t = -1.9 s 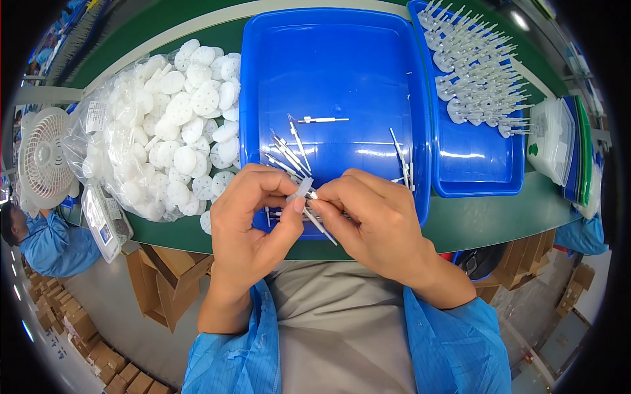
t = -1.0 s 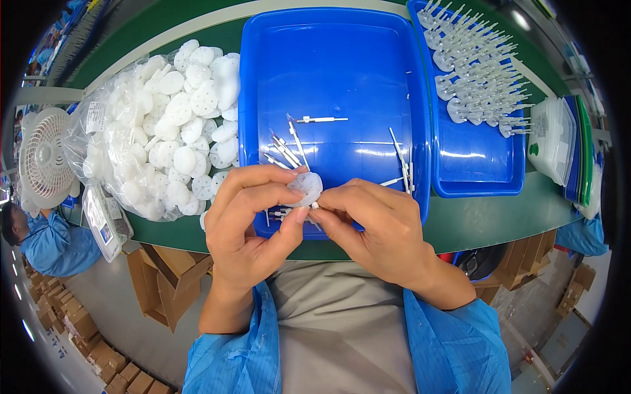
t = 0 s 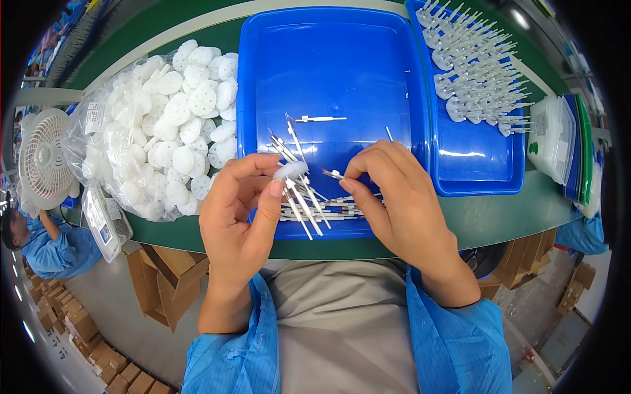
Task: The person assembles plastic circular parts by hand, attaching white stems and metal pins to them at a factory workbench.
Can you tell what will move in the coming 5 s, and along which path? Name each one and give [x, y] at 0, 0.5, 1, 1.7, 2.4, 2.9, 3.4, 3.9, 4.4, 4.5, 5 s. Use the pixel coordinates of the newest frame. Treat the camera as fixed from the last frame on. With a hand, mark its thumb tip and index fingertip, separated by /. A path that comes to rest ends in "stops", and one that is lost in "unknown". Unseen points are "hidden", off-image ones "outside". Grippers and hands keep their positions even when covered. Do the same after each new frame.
white plastic disc with stems: [291, 171] [296, 177] [299, 179] [303, 183] [301, 184] [298, 189] [300, 188] [446, 115] [445, 108] stops
white stem with metal pin: [338, 176] [327, 191] [326, 189] [319, 191] [313, 196] [310, 204] [307, 231] hidden hidden hidden hidden
left hand: [277, 183]/[271, 159] [283, 193]/[282, 168] [287, 196]/[287, 170] [299, 197]/[289, 179] [297, 199]/[285, 184] [298, 207]/[298, 184] [293, 205]/[282, 187] [218, 174]/[196, 146] [200, 175]/[188, 148] [199, 169]/[190, 143] [204, 173]/[192, 152]
right hand: [350, 186]/[357, 177] [338, 202]/[338, 197] [333, 202]/[333, 189] [324, 203]/[332, 194] [320, 205]/[324, 197] [315, 211]/[317, 201] [333, 201]/[329, 181] [442, 135]/[452, 104] [449, 126]/[469, 93] [453, 130]/[474, 105] [354, 197]/[357, 190]

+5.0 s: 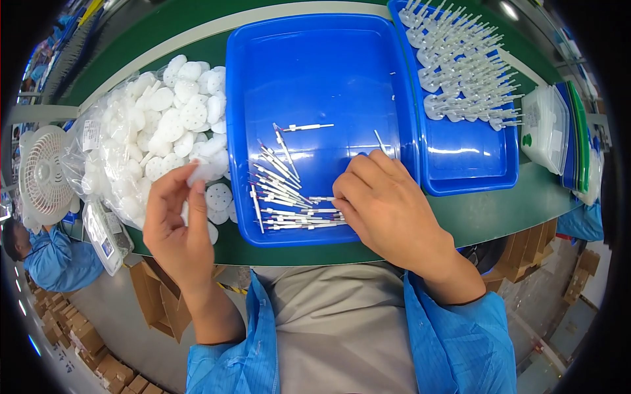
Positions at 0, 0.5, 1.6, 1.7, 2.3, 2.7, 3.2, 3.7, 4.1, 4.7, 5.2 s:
white perforated plastic disc: [203, 174] [277, 187] [290, 197] [290, 197] [290, 196] [280, 185] [276, 182] [275, 184] [281, 190] [286, 194] [286, 199]
white stem with metal pin: hidden [300, 200] [301, 204] [301, 205] [302, 209] [301, 212] [292, 212] [295, 212] [293, 222] [302, 221] [302, 239]
white stem with metal pin: hidden hidden hidden hidden hidden hidden [308, 190] [307, 187] [310, 197] [305, 205] [304, 211]
left hand: [198, 185]/[185, 165] [272, 202]/[259, 175] [285, 210]/[276, 196] [285, 211]/[276, 196] [292, 213]/[288, 185] [277, 202]/[268, 188] [264, 196]/[253, 171] [266, 198]/[260, 173] [270, 203]/[267, 181] [285, 211]/[271, 189] [282, 213]/[270, 196]
right hand: [346, 202]/[348, 195] [313, 209]/[308, 196] [307, 213]/[309, 206] [306, 213]/[308, 206] [304, 216]/[305, 205] [332, 214]/[331, 200] [323, 197]/[328, 188] [325, 194]/[312, 183] [329, 204]/[320, 193] [306, 216]/[313, 207] [306, 221]/[312, 218]

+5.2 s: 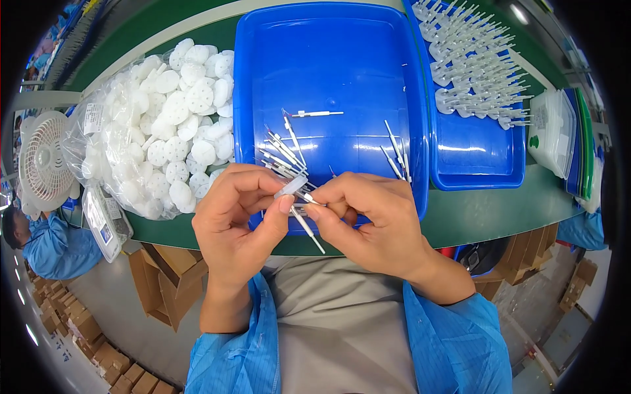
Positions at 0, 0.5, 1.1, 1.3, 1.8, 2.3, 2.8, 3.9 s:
white stem with metal pin: [307, 229] [314, 223] hidden hidden hidden hidden [288, 216] [307, 229]
white stem with metal pin: [311, 199] [308, 195] [307, 202] [308, 202] [307, 207] [308, 210] [291, 211] [312, 226]
white stem with metal pin: hidden hidden [337, 179] [337, 179] [337, 179] [337, 179] [337, 183] [308, 200]
left hand: [287, 201]/[275, 182] [291, 201]/[281, 188] [292, 206]/[281, 188] [297, 208]/[282, 192] [294, 210]/[274, 187] [294, 212]/[299, 185] [265, 187]/[264, 161] [290, 205]/[281, 185]
right hand: [312, 210]/[318, 207] [311, 208]/[316, 200] [311, 214]/[309, 196] [312, 215]/[309, 196] [311, 220]/[308, 199] [312, 225]/[311, 202] [347, 190]/[356, 183] [312, 213]/[322, 204]

